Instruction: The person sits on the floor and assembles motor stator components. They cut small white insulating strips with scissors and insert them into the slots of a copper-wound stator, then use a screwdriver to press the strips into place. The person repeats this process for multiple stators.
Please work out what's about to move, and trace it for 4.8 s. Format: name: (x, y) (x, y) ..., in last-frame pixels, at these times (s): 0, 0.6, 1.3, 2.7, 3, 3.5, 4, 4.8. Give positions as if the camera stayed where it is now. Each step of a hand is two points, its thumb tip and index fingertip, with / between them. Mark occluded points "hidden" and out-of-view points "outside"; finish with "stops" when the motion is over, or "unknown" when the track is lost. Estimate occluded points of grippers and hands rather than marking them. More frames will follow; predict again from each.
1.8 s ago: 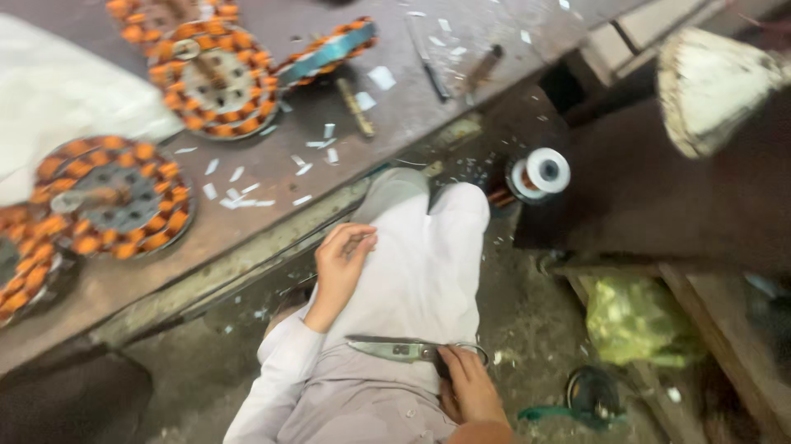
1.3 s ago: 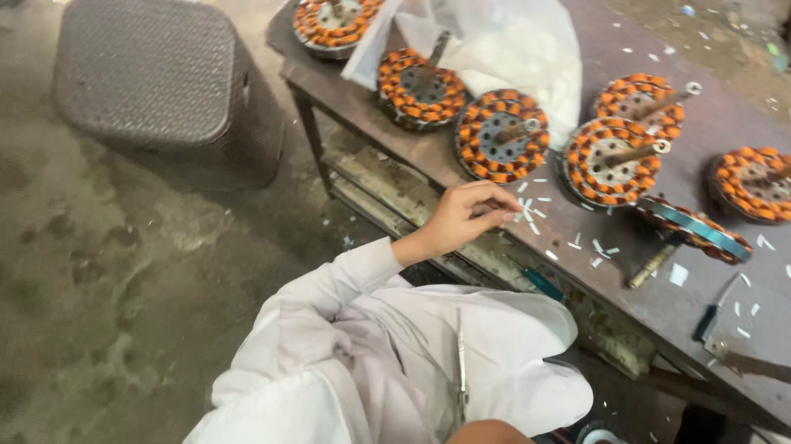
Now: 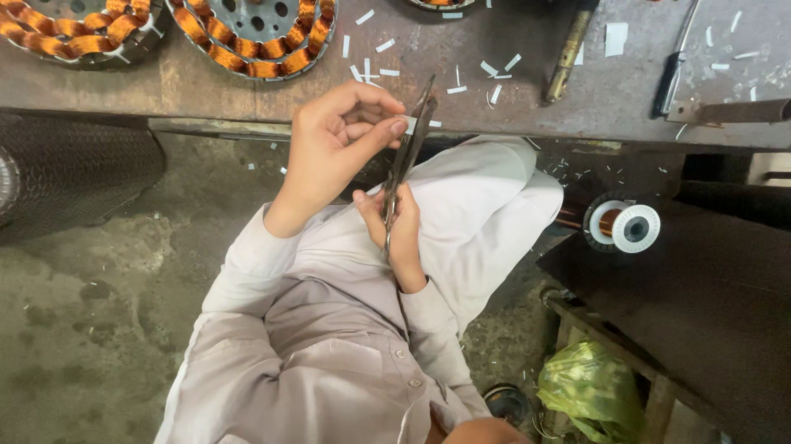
large metal scissors: (402, 170) (401, 170) (396, 174) (397, 170) (401, 176) (430, 306) (390, 305) (390, 305)
small white insulating strip: (409, 125) (411, 128) (406, 125) (406, 121) (409, 123) (380, 137) (485, 113) (718, 60)
left hand: (397, 125)/(396, 107) (392, 129)/(397, 115) (393, 125)/(397, 107) (394, 125)/(397, 107) (400, 127)/(402, 110) (371, 137)/(373, 122) (477, 155)/(495, 146) (645, 34)/outside
right hand: (356, 192)/(378, 199) (358, 182)/(386, 142) (372, 199)/(379, 177) (365, 201)/(379, 204) (364, 202)/(382, 210) (428, 325)/(437, 315) (521, 199)/(560, 156) (712, 65)/(737, 64)

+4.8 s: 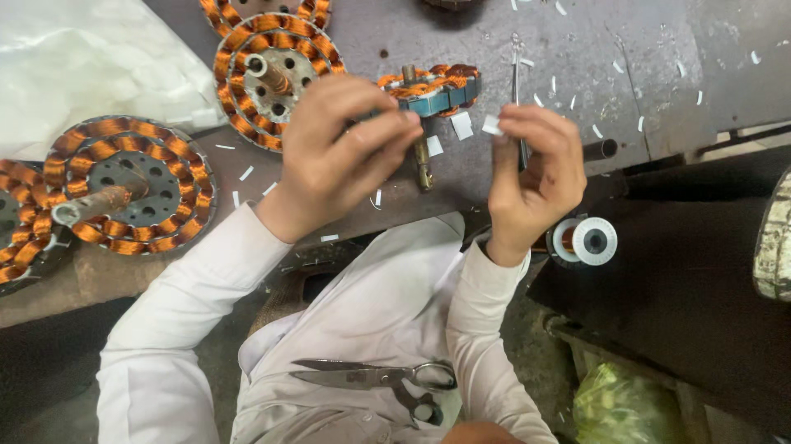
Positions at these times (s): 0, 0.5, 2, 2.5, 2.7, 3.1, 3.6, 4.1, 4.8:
copper-wound stator with blue rim: (429, 94) (426, 115) (414, 123) (412, 121) (412, 122) (408, 120) (409, 118) (420, 119) (424, 103)
small white insulating strip: (492, 125) (460, 127) (441, 124) (439, 124) (439, 125) (436, 124) (437, 122) hidden hidden
left hand: (418, 137)/(411, 108) (431, 156)/(430, 87) (406, 136)/(410, 98) (398, 138)/(405, 101) (399, 138)/(407, 104) (402, 140)/(405, 104) (418, 145)/(405, 104) (431, 133)/(423, 89) (447, 127)/(430, 92)
right hand: (493, 127)/(503, 125) (466, 126)/(476, 126) (439, 139)/(443, 125) (444, 132)/(440, 130) (445, 134)/(441, 131) (441, 135)/(438, 128) (440, 127)/(456, 123) (445, 125)/(459, 85) (435, 127)/(453, 80)

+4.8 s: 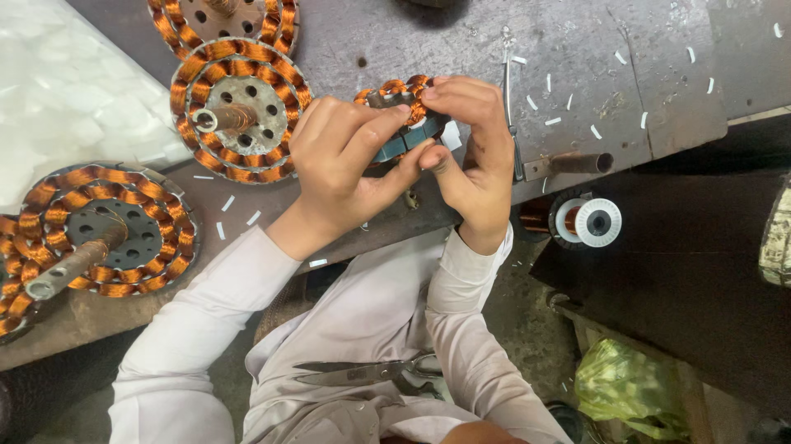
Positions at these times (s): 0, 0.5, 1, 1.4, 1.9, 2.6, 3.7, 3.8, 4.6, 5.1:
large metal scissors: (386, 371) (386, 371) (386, 371) (386, 371) (386, 371) (389, 382) (372, 376) (362, 359) (339, 328) (252, 351)
copper-wound stator with blue rim: (402, 123) (398, 132) (379, 136) (384, 127) (379, 128) (403, 155) stops
small white insulating strip: (415, 164) (415, 164) (415, 164) (415, 164) (415, 164) (415, 164) (420, 172) (423, 176) (306, 219) (212, 252)
left hand: (428, 146)/(404, 115) (408, 145)/(404, 108) (398, 154)/(385, 115) (396, 152)/(374, 114) (392, 147)/(372, 110) (401, 169)/(392, 159) (441, 229)/(456, 202) (436, 233)/(458, 212) (443, 243)/(463, 237) (207, 275)/(196, 264)
right hand: (414, 152)/(430, 97) (440, 179)/(449, 132) (408, 150)/(429, 113) (415, 141)/(436, 127) (417, 134)/(428, 129) (404, 386)/(400, 370) (397, 429)/(417, 415) (374, 422)/(392, 399) (344, 397)/(343, 394) (253, 423)/(248, 357)

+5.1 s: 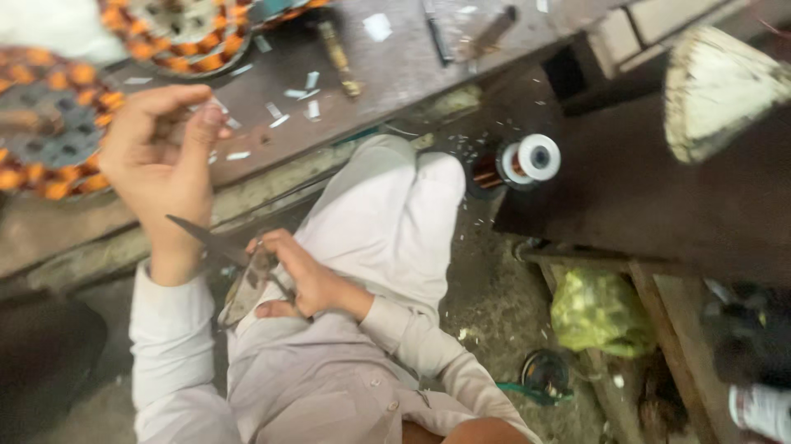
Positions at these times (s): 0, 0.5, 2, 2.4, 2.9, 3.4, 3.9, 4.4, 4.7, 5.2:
large metal scissors: (245, 263) (262, 217) (264, 212) (271, 217) (279, 214) (281, 212) (336, 253) (378, 307) stops
copper-wound stator with blue rim: (287, 10) (287, 10) (287, 10) (287, 10) (287, 10) (287, 10) (287, 10) (287, 10) (287, 10) outside
small white insulating strip: (213, 109) (180, 150) (185, 142) (195, 144) (196, 146) (192, 143) (180, 138) (301, 131) (425, 49) outside
left hand: (214, 107)/(202, 96) (177, 155)/(165, 140) (178, 148)/(172, 130) (191, 150)/(176, 136) (194, 156)/(178, 142) (187, 146)/(172, 135) (176, 146)/(162, 129) (281, 140)/(286, 124) (396, 54)/(408, 36) outside
right hand: (253, 316)/(245, 249) (247, 256)/(275, 252) (242, 268)/(260, 256) (241, 265)/(263, 250) (253, 248)/(277, 246) (273, 256)/(291, 255) (320, 298)/(348, 291) (401, 292)/(398, 264) (429, 74)/(438, 46) outside

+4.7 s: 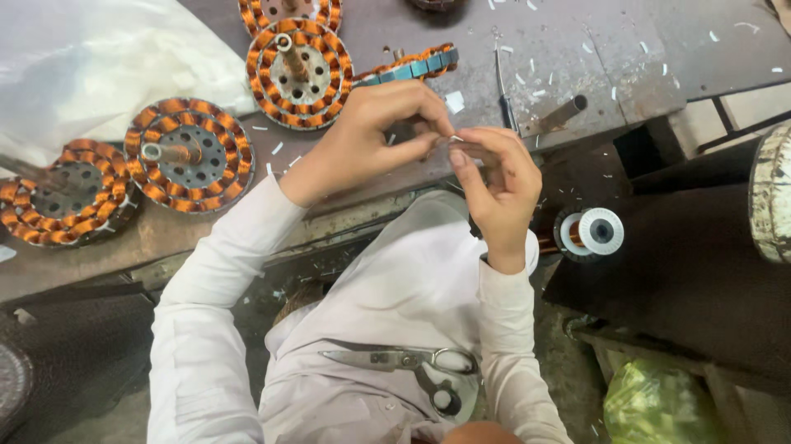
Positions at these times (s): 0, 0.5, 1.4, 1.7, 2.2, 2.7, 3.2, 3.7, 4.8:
copper-wound stator with blue rim: (405, 69) (425, 73) (425, 93) (424, 90) (427, 90) (428, 96) (430, 95) (427, 98) (423, 91)
small white insulating strip: (455, 138) (464, 73) (440, 86) (434, 84) (434, 84) (431, 86) (434, 84) (449, 85) (429, 82)
left hand: (432, 141)/(441, 129) (427, 82)/(419, 43) (420, 90)/(416, 55) (417, 87)/(414, 55) (413, 87)/(406, 55) (414, 92)/(408, 59) (413, 91)/(412, 54) (420, 93)/(409, 62) (414, 90)/(410, 58)
right hand: (458, 155)/(467, 136) (468, 80)/(475, 71) (448, 92)/(447, 85) (440, 98)/(436, 87) (436, 104)/(433, 85) (433, 100)/(429, 88) (443, 93)/(439, 81) (458, 89)/(456, 81) (432, 95)/(428, 81)

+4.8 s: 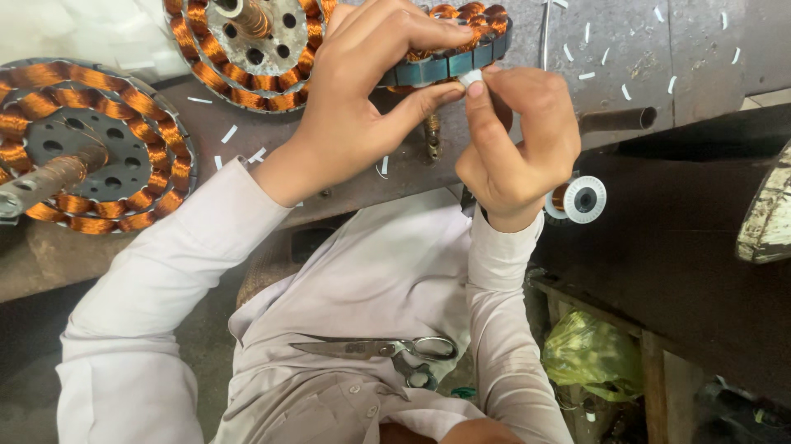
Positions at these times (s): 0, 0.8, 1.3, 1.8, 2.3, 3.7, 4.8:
copper-wound stator with blue rim: (446, 57) (420, 60) (434, 57) (445, 41) (439, 43) (474, 49) (476, 45)
black-handled screwdriver: (545, 43) (545, 43) (545, 43) (545, 43) (545, 43) hidden (555, 64)
left hand: (447, 92)/(450, 44) (436, 92)/(437, 46) (429, 94)/(444, 47) (461, 79)/(451, 27) (461, 71)/(450, 28) (446, 66)/(462, 27) (462, 87)/(470, 23)
right hand: (471, 93)/(473, 82) (463, 93)/(459, 87) (449, 81)/(451, 71) (436, 80)/outside (439, 85)/(475, 10) (518, 50)/outside (534, 80)/(573, 52)

